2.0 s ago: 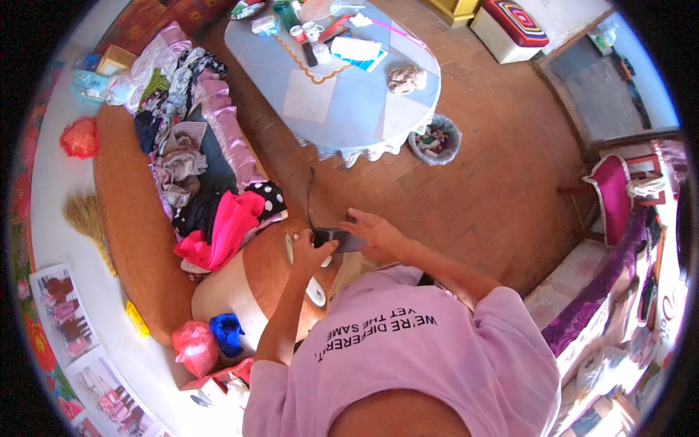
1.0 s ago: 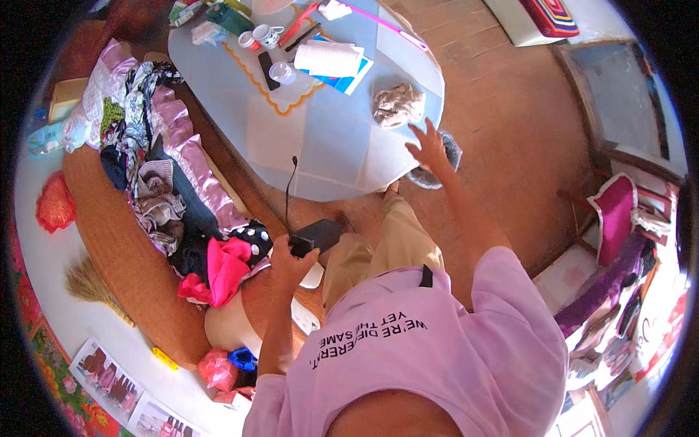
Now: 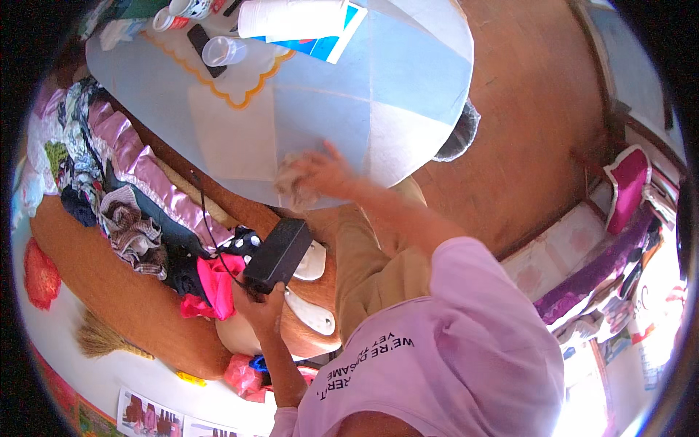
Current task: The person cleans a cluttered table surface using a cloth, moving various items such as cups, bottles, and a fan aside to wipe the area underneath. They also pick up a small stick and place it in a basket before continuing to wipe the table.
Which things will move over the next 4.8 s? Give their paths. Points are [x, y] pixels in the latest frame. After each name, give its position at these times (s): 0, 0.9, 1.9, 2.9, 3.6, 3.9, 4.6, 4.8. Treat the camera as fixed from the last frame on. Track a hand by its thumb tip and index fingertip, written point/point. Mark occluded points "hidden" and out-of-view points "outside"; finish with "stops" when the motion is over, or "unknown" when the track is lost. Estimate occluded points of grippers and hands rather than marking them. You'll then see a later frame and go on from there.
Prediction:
black box-shaped device with cord: [277, 255] [389, 100] [394, 94] stops
beige cleaning cloth: [299, 180] [365, 176] [234, 116] [260, 182] [221, 159] [258, 171] [153, 93] [145, 83]
left hand: [279, 283]/[250, 269] [394, 124]/[375, 86] [304, 170]/[292, 161] [306, 258]/[306, 255] [270, 229]/[273, 219] [260, 233]/[264, 225] [195, 225]/[197, 218] [186, 222]/[189, 215]
right hand: [314, 187]/[303, 183] [376, 196]/[363, 188] [253, 116]/[234, 113] [279, 178]/[263, 175] [241, 156]/[225, 151] [280, 171]/[262, 161] [164, 88]/[157, 81] [156, 78]/[147, 73]

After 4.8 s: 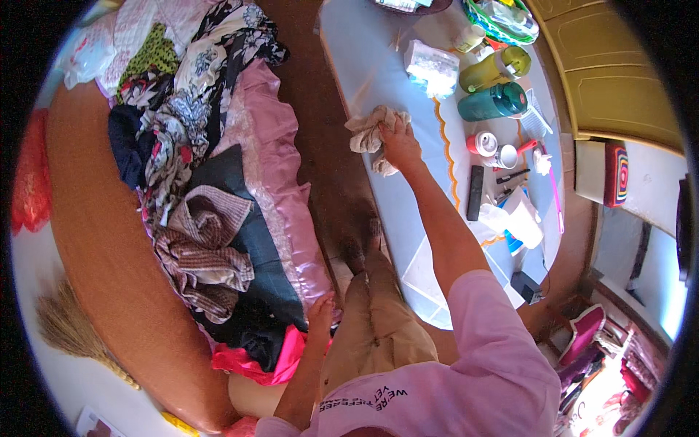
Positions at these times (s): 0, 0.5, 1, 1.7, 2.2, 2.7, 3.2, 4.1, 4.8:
beige cleaning cloth: [375, 134] [358, 101] [342, 57] [330, 13] [347, 101] [380, 161] [381, 155] [397, 177] [468, 271]
small thin wooden stick: hidden [397, 39] [397, 39] [397, 39] [397, 39] [397, 39] [396, 56] [393, 95] [460, 164]
left hand: [329, 300]/[332, 294] [329, 260]/[331, 255] [309, 202]/[314, 199] [298, 212]/[302, 212] [305, 119]/[307, 125] [386, 53]/[376, 54] [381, 49]/[374, 50] [381, 122]/[384, 125] [467, 185]/[464, 185]
right hand: [387, 143]/[379, 126] [373, 113]/[363, 97] [353, 65]/[345, 52] [336, 9]/outside [358, 116]/[349, 101] [389, 179]/[385, 163] [388, 174]/[382, 157] [394, 197]/[395, 182] [455, 276]/[469, 274]

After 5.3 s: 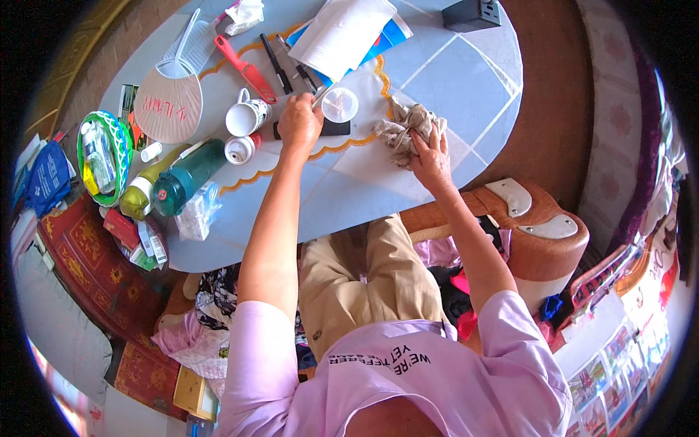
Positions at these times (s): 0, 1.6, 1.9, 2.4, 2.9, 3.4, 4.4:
beige cleaning cloth: [411, 131] [409, 130] [423, 130] [392, 171] [375, 124] [310, 188] [397, 192]
black remote control: [325, 128] [337, 142] [403, 129] [420, 60] [424, 71] stops
clear plastic cup: [339, 105] [339, 105] [339, 105] [339, 105] [339, 105] [339, 105] [347, 119]
small thin wooden stick: [321, 97] [324, 162] [360, 123] [420, 68] hidden hidden hidden
left hand: [317, 108]/[312, 100] [332, 166]/[316, 155] [406, 145]/[388, 141] [428, 75]/[403, 68] [372, 151]/[361, 137] [340, 125]/[315, 82] [355, 136]/[339, 101]
right hand: [419, 156]/[414, 131] [418, 156]/[411, 130] [415, 156]/[410, 131] [396, 194]/[385, 176] [387, 148]/[379, 130] [320, 201]/[308, 195] [403, 211]/[403, 194]

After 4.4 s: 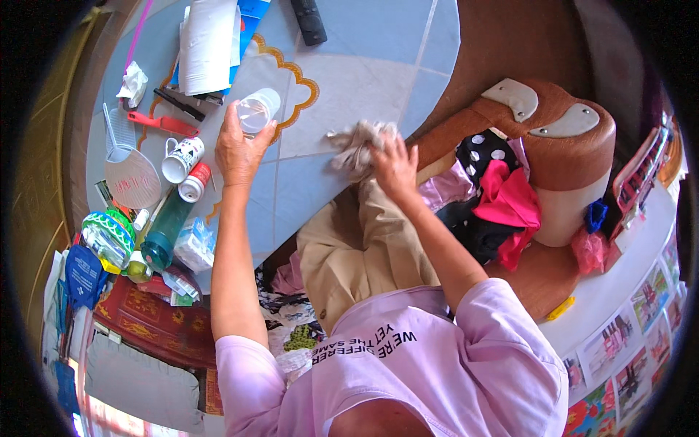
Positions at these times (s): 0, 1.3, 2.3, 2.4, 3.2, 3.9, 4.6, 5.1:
beige cleaning cloth: [363, 146] [340, 149] [340, 149] [340, 149] [342, 126] [381, 126] [399, 75] [403, 72]
clear plastic cup: [257, 111] [289, 104] stops
left hand: [273, 123]/[240, 102] [300, 121]/[272, 93] [302, 121]/[274, 93] stops
right hand: [380, 162]/[371, 145] [392, 130]/[393, 108] [396, 130]/[392, 110] [395, 130]/[393, 110] [351, 149]/[333, 126] [391, 137]/[385, 118] [403, 82]/[404, 63] [405, 83]/[410, 63]

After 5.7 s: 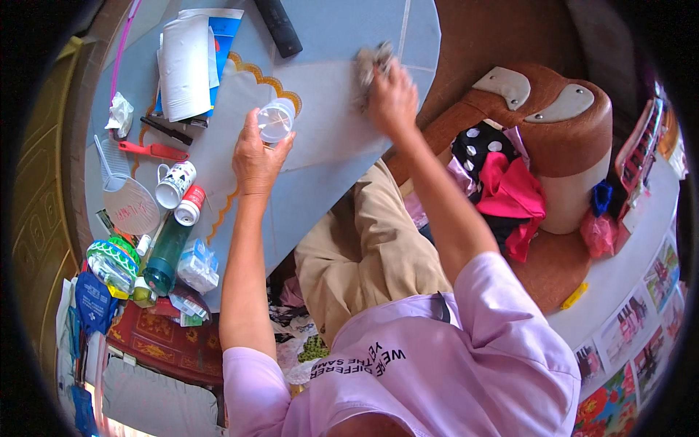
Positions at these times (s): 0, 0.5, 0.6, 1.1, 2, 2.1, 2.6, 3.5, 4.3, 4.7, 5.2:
beige cleaning cloth: [374, 71] [364, 71] [385, 55] [370, 143] [390, 83] [373, 91] [258, 215] [239, 212] [268, 132] [254, 167] [266, 270]
clear plastic cup: [275, 120] [324, 66] [330, 53] [340, 33] [352, 24] [353, 24] [360, 19] stops
small thin wooden stick: hidden hidden hidden hidden hidden hidden [272, 260] [240, 275] [228, 242] [232, 239] [249, 285]
left hand: [291, 136]/[259, 110] [339, 85]/[311, 49] [345, 72]/[315, 36] [353, 52]/[333, 17] [293, 140]/[289, 132] [283, 177]/[281, 170] [277, 241]/[277, 238] [251, 253]/[250, 250] [231, 238]/[231, 244] [237, 243]/[240, 245] [254, 284]/[253, 286]
right hand: [377, 89]/[373, 67] [380, 66]/[367, 50] [399, 45]/[402, 24] [377, 157]/[385, 134] [384, 104]/[390, 78] [376, 117]/[377, 93] [277, 225]/[260, 221] [254, 214]/[242, 208] [288, 127]/[271, 109] [276, 166]/[253, 155] [272, 273]/[268, 275]

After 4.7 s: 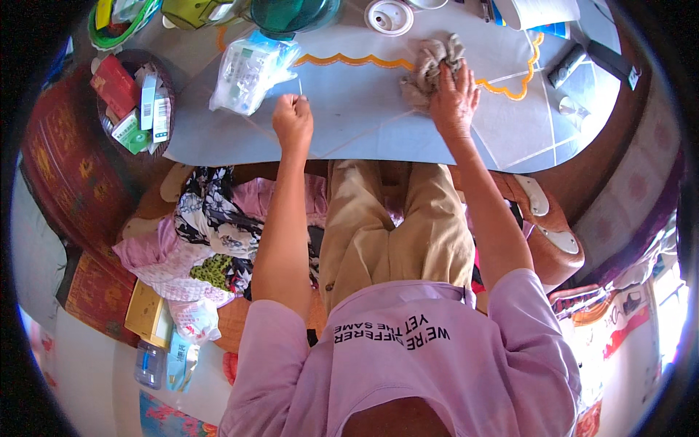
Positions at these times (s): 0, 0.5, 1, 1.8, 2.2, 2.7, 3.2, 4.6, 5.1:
beige cleaning cloth: [434, 71] [296, 152] [354, 140] [427, 89] [427, 88] [430, 88] [437, 91] stops
white and blue plastic tissue pack: [252, 74] [252, 74] [252, 74] [261, 68] [299, 75] [340, 74] [341, 70] [206, 157] [109, 114]
small thin wooden stick: [299, 87] [250, 152] [208, 125] [214, 81] hidden hidden hidden [233, 166] [149, 152]
left hand: [302, 97]/[298, 102] [258, 156]/[254, 157] [228, 117]/[232, 117] [233, 80]/[244, 81] [264, 69]/[277, 75] [312, 82]/[322, 78] [333, 101]/[337, 91] [245, 166]/[254, 147] [149, 162]/[160, 145]
right hand: [441, 92]/[442, 64] [292, 161]/[282, 159] [370, 155]/[353, 148] [440, 106]/[436, 77] [442, 108]/[435, 78] [440, 109]/[437, 81] [357, 101]/[379, 63] [263, 143]/[257, 105] [156, 85]/[162, 67]

